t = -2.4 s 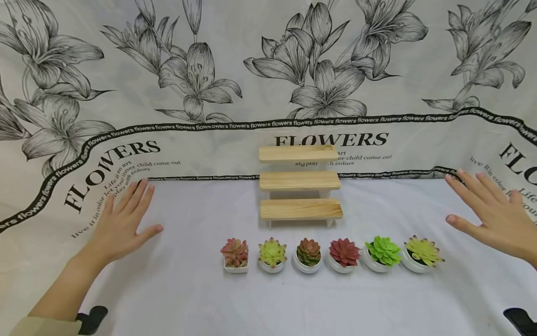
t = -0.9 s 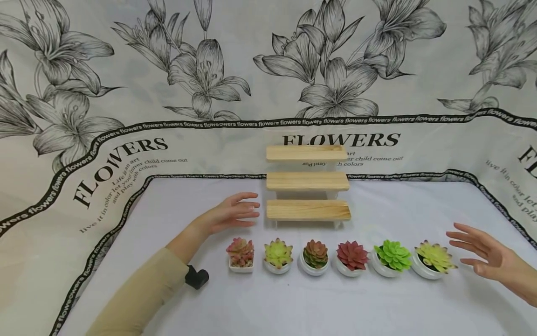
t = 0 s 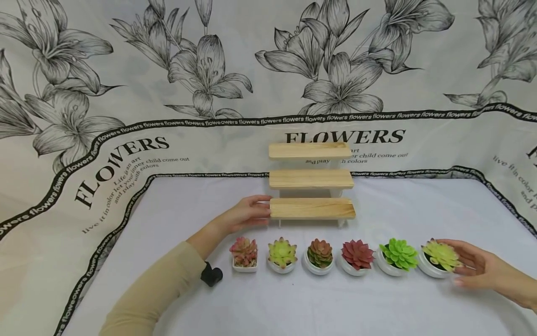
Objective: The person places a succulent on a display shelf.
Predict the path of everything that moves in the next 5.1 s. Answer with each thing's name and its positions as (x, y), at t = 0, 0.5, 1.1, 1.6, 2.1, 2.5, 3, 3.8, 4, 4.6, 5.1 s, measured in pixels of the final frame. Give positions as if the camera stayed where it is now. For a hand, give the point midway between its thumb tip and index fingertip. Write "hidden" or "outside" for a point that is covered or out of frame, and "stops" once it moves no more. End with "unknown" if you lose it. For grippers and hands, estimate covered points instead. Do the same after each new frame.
yellow-green succulent in round white pot: (438, 259) (438, 259) (440, 259) (451, 250) (457, 223) (446, 205) (427, 182) (376, 151) (364, 145) (332, 137) (311, 137)
right hand: (449, 255) (443, 255) (445, 256) (459, 245) (463, 220) (453, 200) (434, 182) (385, 149) (371, 144) (339, 137) (319, 136)

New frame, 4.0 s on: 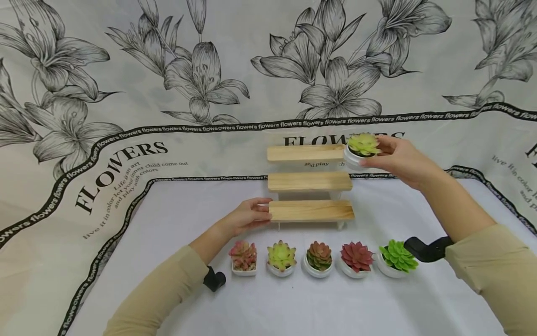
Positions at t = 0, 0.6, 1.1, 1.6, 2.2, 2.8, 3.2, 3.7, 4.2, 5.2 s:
yellow-green succulent in round white pot: (362, 150) (330, 142) (308, 142) (290, 142) stops
right hand: (369, 149) (337, 141) (317, 141) (299, 141) (297, 141) (308, 138) (323, 142) (351, 160) (368, 184) (399, 229)

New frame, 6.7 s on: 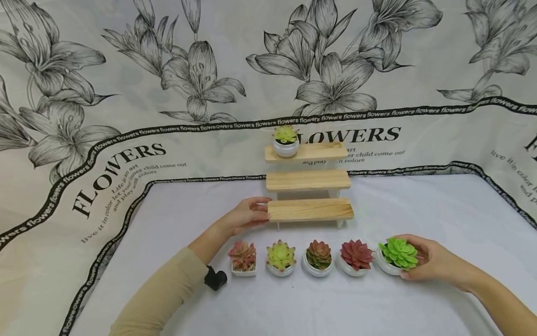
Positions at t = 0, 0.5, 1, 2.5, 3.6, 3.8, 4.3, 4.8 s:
bright green succulent in round white pot: (396, 256) (396, 255) (399, 252) (398, 192) (378, 162) (372, 159) (356, 152) (339, 145)
right hand: (404, 256) (402, 255) (406, 249) (405, 194) (385, 163) (377, 160) (362, 152) (345, 145)

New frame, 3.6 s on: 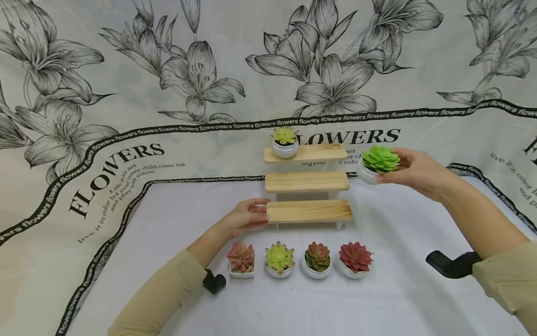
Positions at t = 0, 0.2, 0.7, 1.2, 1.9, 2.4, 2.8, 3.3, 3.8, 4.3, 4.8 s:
bright green succulent in round white pot: (378, 164) (371, 161) (355, 154) (339, 147) (330, 142) (326, 140) stops
right hand: (384, 165) (377, 162) (361, 154) (345, 147) (337, 140) (334, 139) (335, 137) (340, 137) (357, 145) (373, 156) (376, 194)

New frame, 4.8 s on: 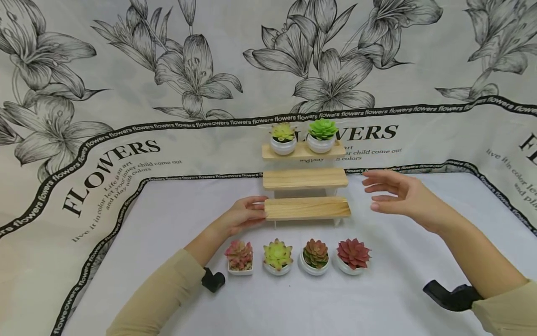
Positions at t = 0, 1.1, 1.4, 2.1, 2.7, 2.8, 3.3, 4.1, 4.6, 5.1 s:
dark red succulent in round white pot: (352, 256) (352, 256) (352, 256) (353, 256) (353, 255) (353, 255) (352, 255) (357, 241) (359, 234) (358, 221)
right hand: (374, 189) (371, 242) (366, 248) (360, 256) (360, 255) (359, 255) (359, 255) (364, 240) (367, 232) (367, 220)

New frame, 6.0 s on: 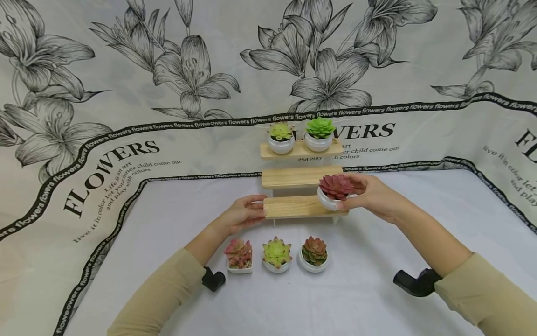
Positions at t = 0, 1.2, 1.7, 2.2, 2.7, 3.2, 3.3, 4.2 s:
dark red succulent in round white pot: (335, 191) (298, 173) (289, 170) (285, 169) stops
right hand: (343, 191) (307, 172) (298, 170) (294, 170) (295, 169) (306, 168) (309, 167) (331, 202)

